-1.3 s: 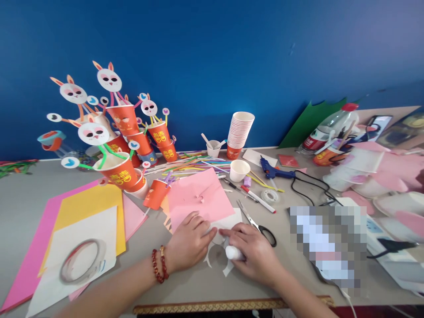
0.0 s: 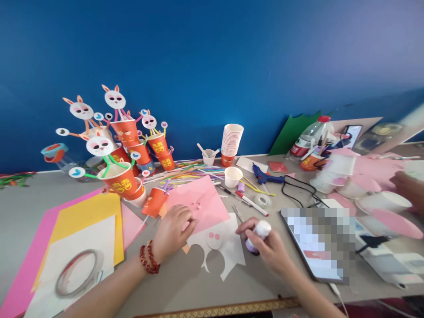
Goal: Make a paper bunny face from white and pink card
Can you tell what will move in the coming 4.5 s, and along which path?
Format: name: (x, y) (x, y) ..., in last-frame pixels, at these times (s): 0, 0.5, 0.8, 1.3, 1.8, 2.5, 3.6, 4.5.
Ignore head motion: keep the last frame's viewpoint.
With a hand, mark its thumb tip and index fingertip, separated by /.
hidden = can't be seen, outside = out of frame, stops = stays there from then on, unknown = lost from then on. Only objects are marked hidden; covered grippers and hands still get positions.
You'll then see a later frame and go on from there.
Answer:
white glue stick: (258, 235) (280, 212) (286, 218) (256, 219) (245, 223) (246, 228) (221, 188) (221, 187)
purple glue stick cap: (241, 186) (243, 188) (244, 189) (246, 191) (240, 212) (242, 216) (223, 179) (223, 179)
left hand: (196, 218)/(194, 225) (239, 195)/(244, 192) (249, 190)/(248, 194) (249, 193)/(251, 185) (243, 215)/(246, 203) (245, 229)/(250, 208) (222, 189)/(221, 172) (189, 252)/(198, 243)
right hand: (246, 228)/(242, 233) (268, 203)/(266, 206) (273, 207)/(271, 209) (245, 217)/(251, 224) (238, 225)/(242, 229) (237, 227)/(241, 232) (245, 212)/(244, 214) (216, 248)/(216, 236)

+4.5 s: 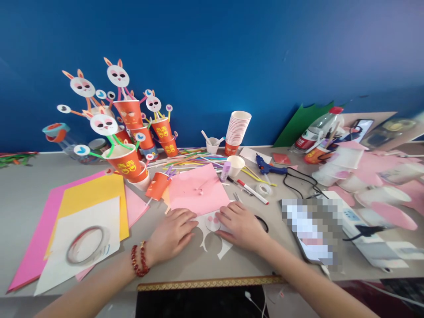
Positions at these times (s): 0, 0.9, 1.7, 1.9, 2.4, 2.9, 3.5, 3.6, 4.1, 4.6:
round bunny face cutout: (212, 223) (220, 209) (211, 223) stops
left hand: (192, 233)/(200, 225) (221, 294)/(230, 251) (195, 242)/(200, 229) (194, 243)/(200, 221) (206, 252)/(211, 228) (203, 248)/(212, 229) (205, 250)/(212, 227) (205, 251)/(212, 228) (198, 233)/(200, 237) (191, 222)/(198, 213)
right hand: (216, 230)/(217, 220) (227, 204)/(226, 213) (218, 226)/(218, 226) (217, 227)/(216, 224) (218, 230)/(217, 225) (230, 216)/(228, 215) (247, 189)/(247, 191) (247, 189)/(248, 191) (223, 205)/(220, 207) (252, 189)/(250, 192)

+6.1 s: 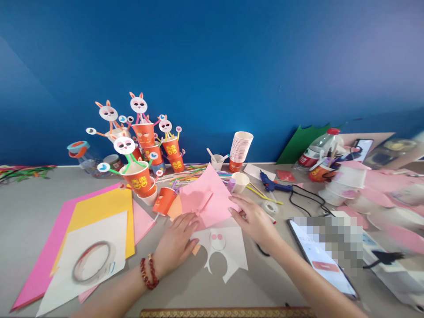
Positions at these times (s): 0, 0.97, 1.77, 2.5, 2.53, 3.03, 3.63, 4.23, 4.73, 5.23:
light pink card sheet: (208, 200) (222, 180) (172, 249) (174, 247) (174, 246) (132, 259) (114, 242) (138, 237) stops
white card with circular holes: (227, 246) (227, 246) (227, 246) (227, 246) (227, 246) (227, 246) (227, 246) (207, 239) stops
yellow card sheet: (102, 209) (102, 209) (102, 209) (100, 210) (99, 210) (92, 217) (95, 211) (101, 209) stops
uncut white card sheet: (88, 256) (88, 256) (88, 256) (81, 247) (81, 244) (63, 273) (59, 285) (92, 252) stops
left hand: (196, 238)/(203, 223) (139, 232)/(138, 226) (126, 261)/(126, 232) (111, 248)/(114, 243) (108, 247)/(111, 243) (59, 241)/(63, 240) (69, 248)/(71, 246) (158, 236)/(166, 225) (203, 197)/(201, 193) (196, 185)/(196, 187)
right hand: (233, 208)/(227, 200) (268, 207)/(257, 191) (213, 256)/(203, 231) (211, 262)/(202, 235) (209, 263)/(200, 235) (164, 293)/(166, 244) (110, 265)/(116, 247) (206, 236)/(202, 242) (220, 228)/(218, 235) (224, 223)/(218, 217)

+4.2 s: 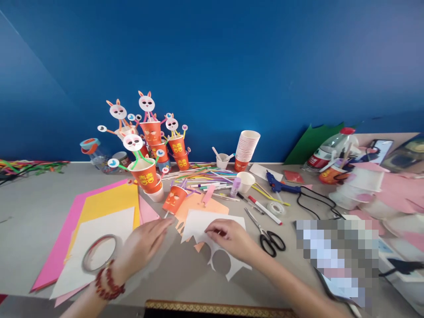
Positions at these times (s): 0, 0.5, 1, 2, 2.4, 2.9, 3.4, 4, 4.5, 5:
white marker with black tip: (213, 187) (215, 185) (217, 183) (258, 238) (252, 238) (243, 229) (241, 233) stops
left hand: (163, 231)/(171, 220) (207, 195)/(205, 191) (201, 183)/(201, 185) (209, 252)/(204, 255) (213, 261)/(220, 245) stops
right hand: (210, 233)/(206, 239) (224, 226)/(222, 233) (228, 221)/(222, 215) (241, 224)/(235, 218) (234, 229)/(227, 226) (227, 229)/(231, 235) (226, 231)/(228, 236) stops

